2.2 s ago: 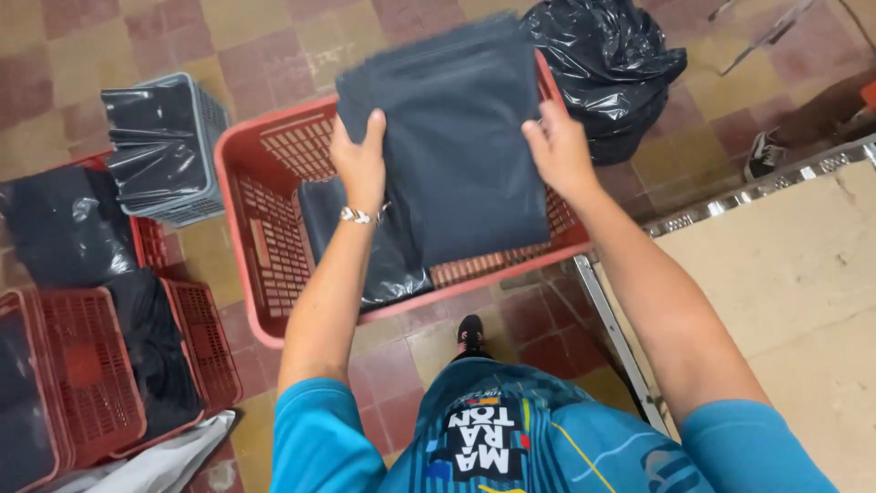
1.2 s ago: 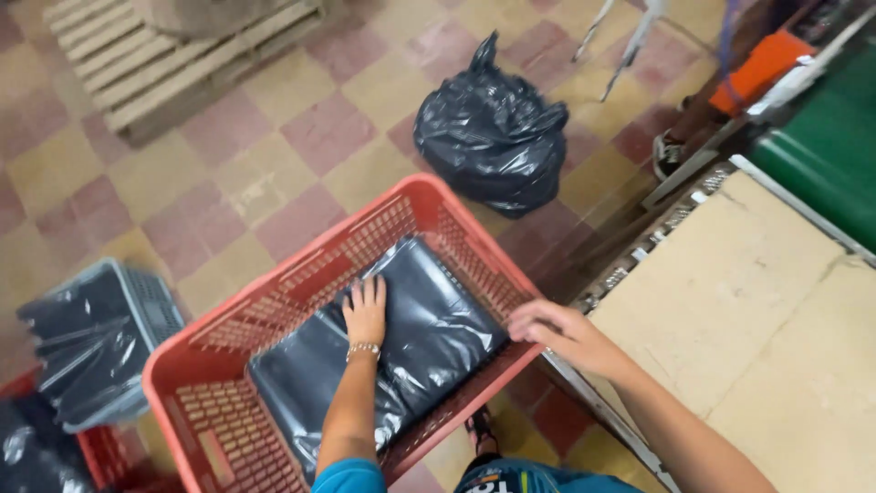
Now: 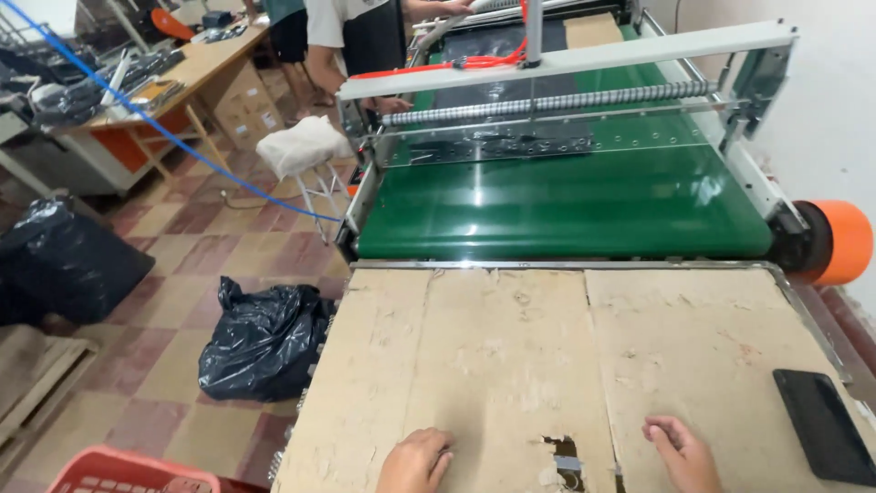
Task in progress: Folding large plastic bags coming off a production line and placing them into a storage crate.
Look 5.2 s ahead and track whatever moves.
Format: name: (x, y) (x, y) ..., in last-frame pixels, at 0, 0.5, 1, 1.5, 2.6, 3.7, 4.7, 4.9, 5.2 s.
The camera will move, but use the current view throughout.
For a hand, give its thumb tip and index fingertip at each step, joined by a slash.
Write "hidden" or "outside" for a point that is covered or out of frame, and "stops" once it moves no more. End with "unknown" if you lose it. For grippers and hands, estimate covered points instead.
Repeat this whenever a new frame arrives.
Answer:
large black plastic bag: (500, 123) (500, 123) (500, 123) (500, 123) (500, 123) (498, 233) (508, 378) (520, 407) (524, 336)
left hand: (446, 455)/(450, 444) (425, 407)/(430, 399) (397, 386)/(397, 389) (397, 388)/(398, 392) (448, 315)/(450, 320) (451, 271)/(457, 276) unknown
right hand: (655, 426)/(647, 424) (616, 412)/(633, 394) (615, 412)/(633, 393) (600, 345)/(567, 378) (618, 402)/(644, 379) (617, 408)/(642, 386) outside outside (694, 324)/(693, 322)

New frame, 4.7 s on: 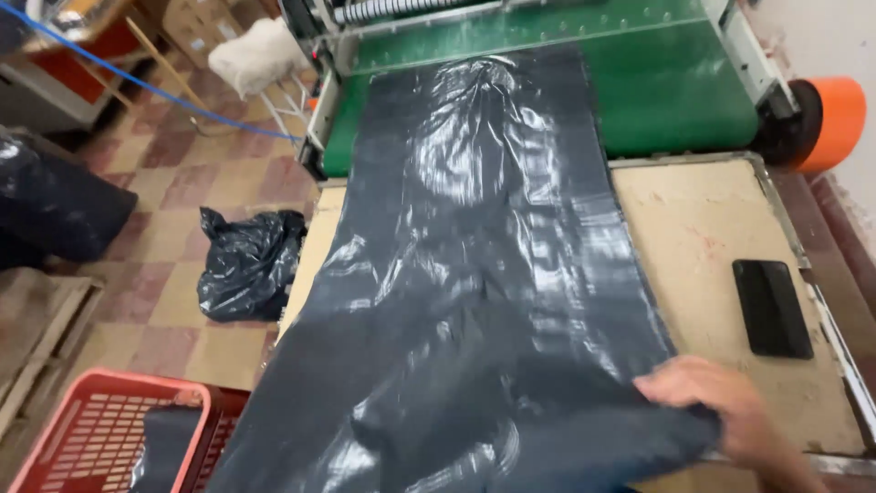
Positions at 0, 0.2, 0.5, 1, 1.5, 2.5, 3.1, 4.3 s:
large black plastic bag: (472, 281) (463, 304) (473, 247) (449, 238) (437, 259) (421, 248) (468, 217) (516, 155)
right hand: (676, 415)/(652, 397) (724, 457)/(751, 473) (650, 214)/(651, 213) (633, 314)/(652, 302) (655, 352)/(683, 332) (534, 354)/(555, 323) (440, 255)/(446, 223) (430, 243)/(435, 215)

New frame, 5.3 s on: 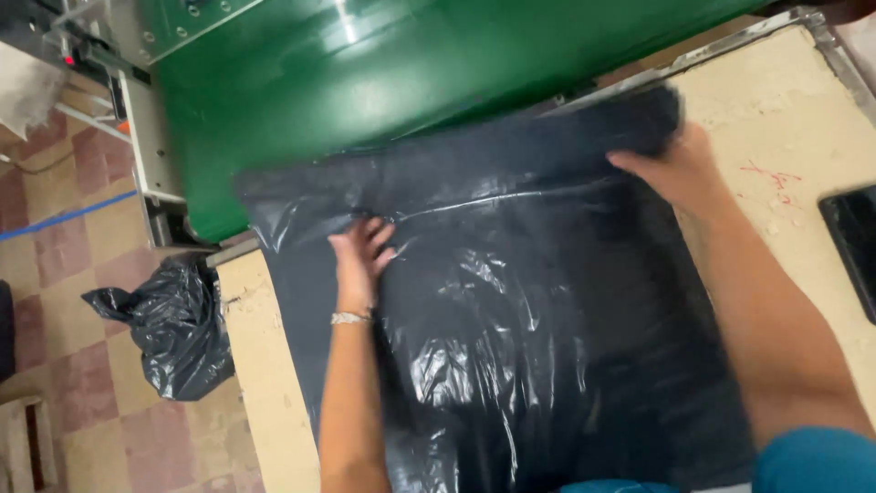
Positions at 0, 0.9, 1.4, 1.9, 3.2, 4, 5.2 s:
large black plastic bag: (506, 301) (490, 335) (498, 363) (518, 359) (500, 417) (501, 430) (504, 406)
left hand: (363, 245)/(374, 222) (300, 270)/(265, 274) (271, 307)/(275, 301) (314, 282)/(314, 274) (323, 481)/(320, 476) outside (484, 410)/(456, 368)
right hand: (611, 156)/(620, 146) (574, 158)/(608, 133) (612, 164)/(611, 120) (584, 196)/(580, 168) (697, 370)/(693, 365) (714, 429)/(710, 431) (488, 374)/(483, 338)

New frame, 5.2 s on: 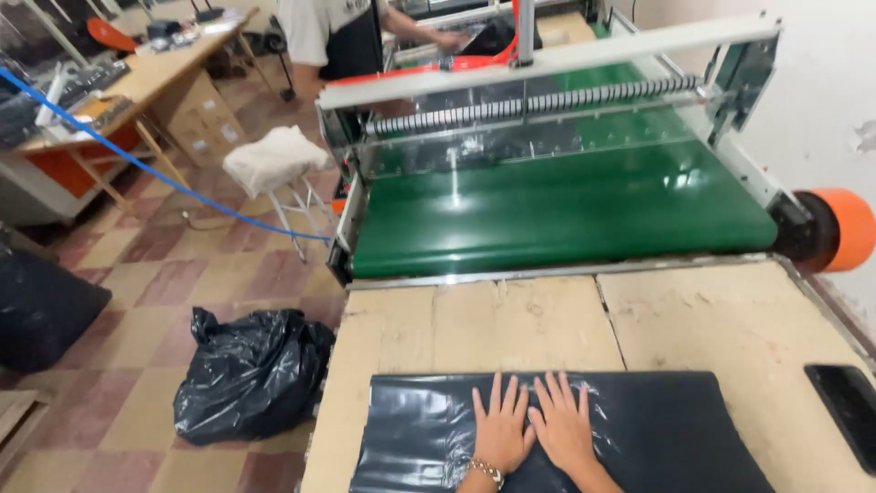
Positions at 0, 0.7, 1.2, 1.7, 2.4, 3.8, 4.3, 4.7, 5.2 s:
large black plastic bag: (547, 435) (558, 438) (622, 453) (624, 456) (611, 458) outside hidden hidden hidden
left hand: (533, 424)/(519, 384) outside (515, 408)/(519, 415) (544, 418)/(529, 414) outside outside unknown
right hand: (537, 413)/(542, 376) (497, 483)/(488, 460) outside outside (641, 409)/(633, 395) outside unknown

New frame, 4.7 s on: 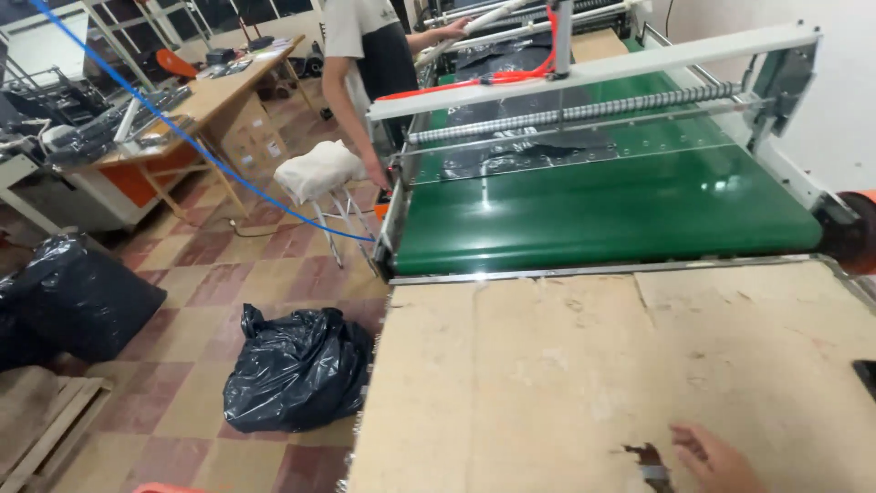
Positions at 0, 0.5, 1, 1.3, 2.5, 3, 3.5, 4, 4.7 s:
large black plastic bag: (520, 137) (520, 137) (520, 137) (520, 137) (520, 137) (520, 137) (529, 233) (551, 330) (547, 361)
right hand: (679, 447)/(673, 429) (725, 445)/(726, 426) (733, 444)/(733, 425) (739, 446)/(741, 422) unknown

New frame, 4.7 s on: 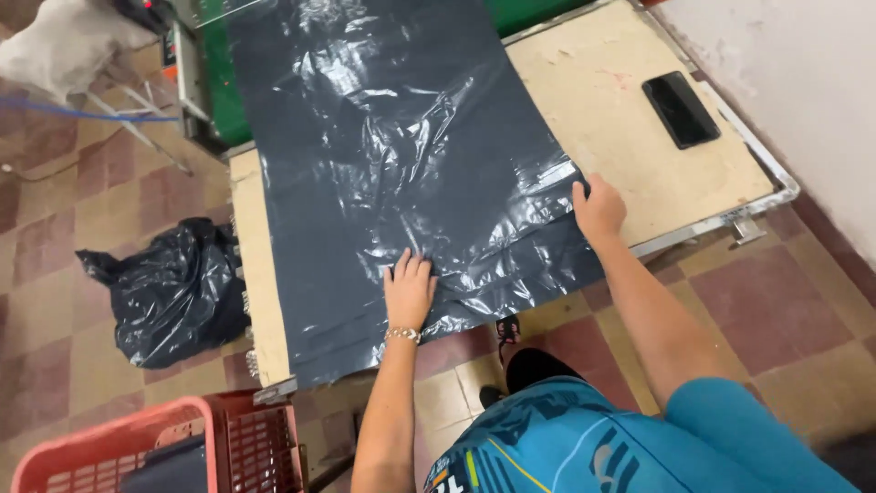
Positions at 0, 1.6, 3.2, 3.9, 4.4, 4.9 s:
large black plastic bag: (411, 171) hidden (422, 134) stops
smartphone with round camera module: hidden hidden hidden (408, 334) (157, 411) outside
white charger with cable: hidden hidden outside (193, 417) (41, 461) outside
left hand: (435, 279)/(429, 264) outside outside (219, 365)/(234, 361) outside outside

